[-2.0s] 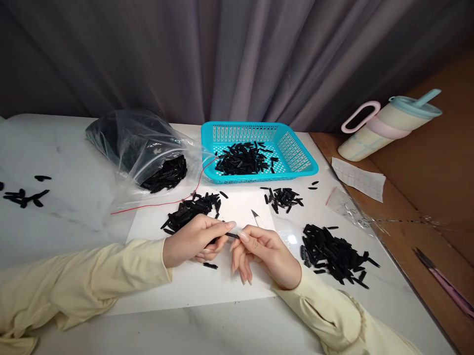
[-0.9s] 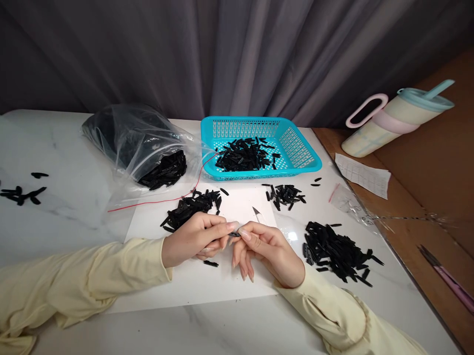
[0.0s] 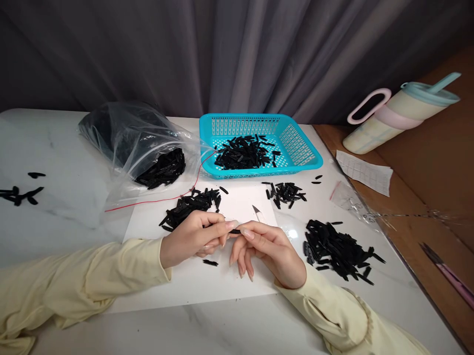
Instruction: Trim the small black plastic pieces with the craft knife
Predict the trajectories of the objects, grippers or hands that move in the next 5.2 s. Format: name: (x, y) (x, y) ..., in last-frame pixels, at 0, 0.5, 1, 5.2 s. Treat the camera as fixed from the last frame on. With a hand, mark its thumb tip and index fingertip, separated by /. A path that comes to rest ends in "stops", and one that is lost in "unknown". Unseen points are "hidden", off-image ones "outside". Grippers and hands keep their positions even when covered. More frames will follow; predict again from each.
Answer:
handful of black plastic pieces: hidden hidden (205, 237) (212, 254)
small black plastic piece: (235, 232) (234, 231) (352, 243) hidden
left hand: (241, 222)/(217, 241) (239, 220)/(219, 243) (229, 210)/(226, 238) (251, 241)/(232, 250)
right hand: (242, 229)/(231, 242) (245, 226)/(235, 242) (362, 251)/(366, 262) unknown

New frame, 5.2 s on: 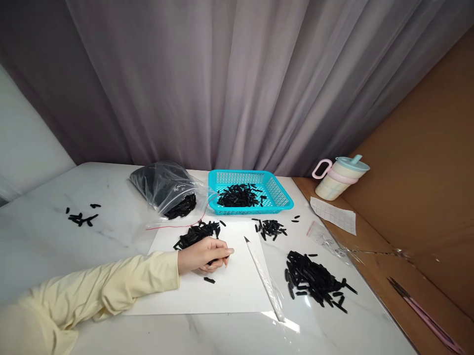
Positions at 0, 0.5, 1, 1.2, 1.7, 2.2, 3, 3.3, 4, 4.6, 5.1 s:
handful of black plastic pieces: (213, 261) (209, 261) (208, 269) (207, 274) (211, 270) (211, 269) (198, 264) stops
small black plastic piece: hidden hidden hidden (228, 272) (232, 268) (235, 256) (221, 254) stops
left hand: (237, 250)/(226, 263) (235, 251)/(228, 263) (233, 261)/(226, 276) (234, 266)/(224, 283) (235, 254)/(227, 273) (235, 257)/(229, 271) (222, 245)/(219, 277) (223, 249)/(212, 274) (221, 249)/(208, 270) stops

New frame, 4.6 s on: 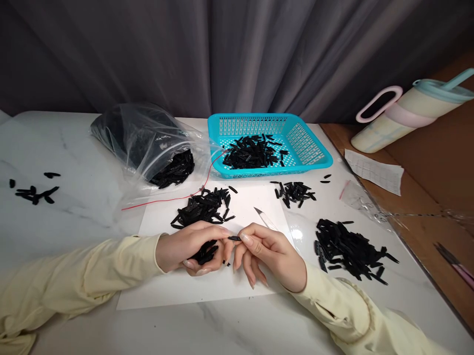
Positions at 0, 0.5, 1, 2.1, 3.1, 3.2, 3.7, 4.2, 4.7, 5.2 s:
handful of black plastic pieces: (205, 252) (205, 252) (202, 254) (197, 255) (201, 256) (200, 254) (196, 255) (200, 273) (195, 273) (196, 271)
small black plastic piece: hidden hidden hidden hidden (226, 243) (232, 241) (245, 241) (240, 253) (233, 252) (232, 251)
left hand: (233, 232)/(225, 262) (233, 232)/(223, 262) (234, 226)/(228, 264) (233, 212)/(213, 261) (232, 222)/(237, 252) (233, 229)/(240, 239) (235, 237)/(236, 249) (239, 244)/(227, 272) (234, 241)/(215, 263) (236, 239)/(215, 263)
right hand: (242, 234)/(241, 248) (243, 235)/(241, 249) (357, 237)/(388, 249) (218, 250)/(213, 258) (232, 247)/(224, 236) (238, 246)/(231, 234) (235, 249)/(246, 235) (227, 259)/(259, 268) (239, 256)/(241, 270) (242, 256)/(232, 260)

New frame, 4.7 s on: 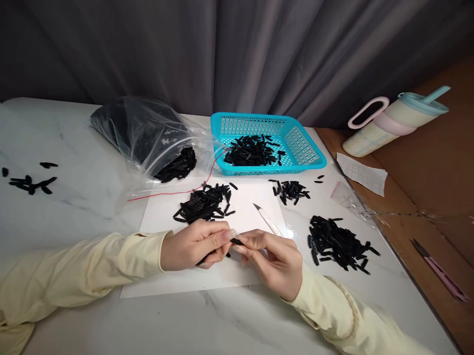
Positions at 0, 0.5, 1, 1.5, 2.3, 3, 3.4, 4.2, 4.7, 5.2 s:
craft knife with white wrapped handle: (272, 227) (272, 227) (272, 227) (272, 227) (272, 227) (272, 227) (272, 227) (271, 227) (287, 197) (301, 231)
handful of black plastic pieces: (202, 260) (202, 259) (202, 255) (201, 256) hidden hidden hidden (205, 244) hidden hidden
small black plastic piece: (237, 242) (236, 241) (238, 241) (237, 240) (232, 239) (234, 241) (232, 240) (230, 228) (232, 233) (232, 232)
left hand: (239, 231)/(219, 252) (240, 230)/(219, 252) (239, 228)/(220, 250) (238, 227)/(219, 250) (230, 227)/(211, 254) (230, 237)/(216, 261) (229, 232)/(217, 258) (231, 217)/(215, 243) (230, 224)/(217, 248) (229, 225)/(217, 248)
right hand: (242, 246)/(245, 258) (245, 246)/(237, 248) (240, 244)/(241, 242) (246, 243)/(238, 240) (242, 244)/(229, 239) (246, 242)/(229, 235) (244, 243)/(228, 238) (279, 230)/(266, 205) (286, 212)/(292, 203) (253, 229)/(260, 237)

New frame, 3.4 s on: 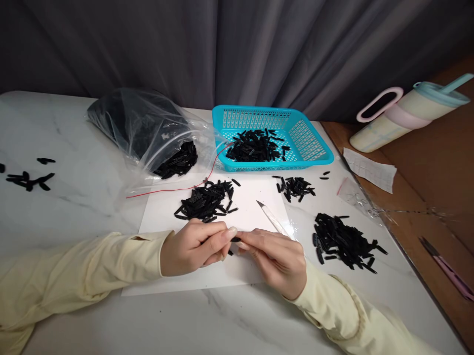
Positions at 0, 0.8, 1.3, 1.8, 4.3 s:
craft knife with white wrapped handle: (277, 226) (275, 225) (293, 194) (309, 231) hidden
handful of black plastic pieces: hidden (207, 243) hidden hidden (197, 263)
small black plastic piece: (236, 239) (233, 227) (235, 231) (235, 230) (241, 244)
left hand: (232, 231)/(219, 257) (233, 215)/(218, 241) (233, 223)/(220, 246) (232, 223)/(220, 247) (243, 224)/(224, 273)
right hand: (248, 242)/(231, 237) (283, 228)/(270, 202) (292, 210)/(298, 200) (258, 228)/(265, 236) unknown

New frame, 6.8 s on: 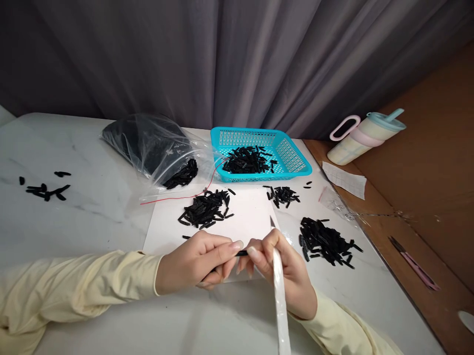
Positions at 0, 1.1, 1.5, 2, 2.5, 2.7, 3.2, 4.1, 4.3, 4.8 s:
craft knife with white wrapped handle: (280, 294) (323, 253) (329, 257) (343, 282) (341, 278) (339, 277) (297, 237) (298, 238) (305, 236) (320, 227)
handful of black plastic pieces: (212, 270) hidden hidden hidden hidden hidden hidden hidden (212, 263) (209, 253)
small black plastic piece: (242, 253) (240, 249) (238, 248) (238, 244) (237, 247) (237, 248) (239, 248) (238, 249) (238, 247) (239, 243)
left hand: (243, 242)/(221, 275) (237, 242)/(216, 272) (236, 244)/(215, 274) (236, 238)/(217, 268) (236, 239)/(216, 269) (236, 241)/(216, 269) (236, 242)/(216, 270) (239, 241)/(217, 269) (242, 237)/(219, 263) (241, 236)/(220, 257)
right hand: (253, 248)/(271, 259) (250, 252)/(262, 261) (247, 249)/(258, 264) (249, 248)/(256, 263) (247, 249)/(254, 264) (247, 251)/(254, 266) (248, 240)/(261, 254) (251, 239)/(262, 251) (255, 237)/(268, 249) (267, 225)/(269, 232)

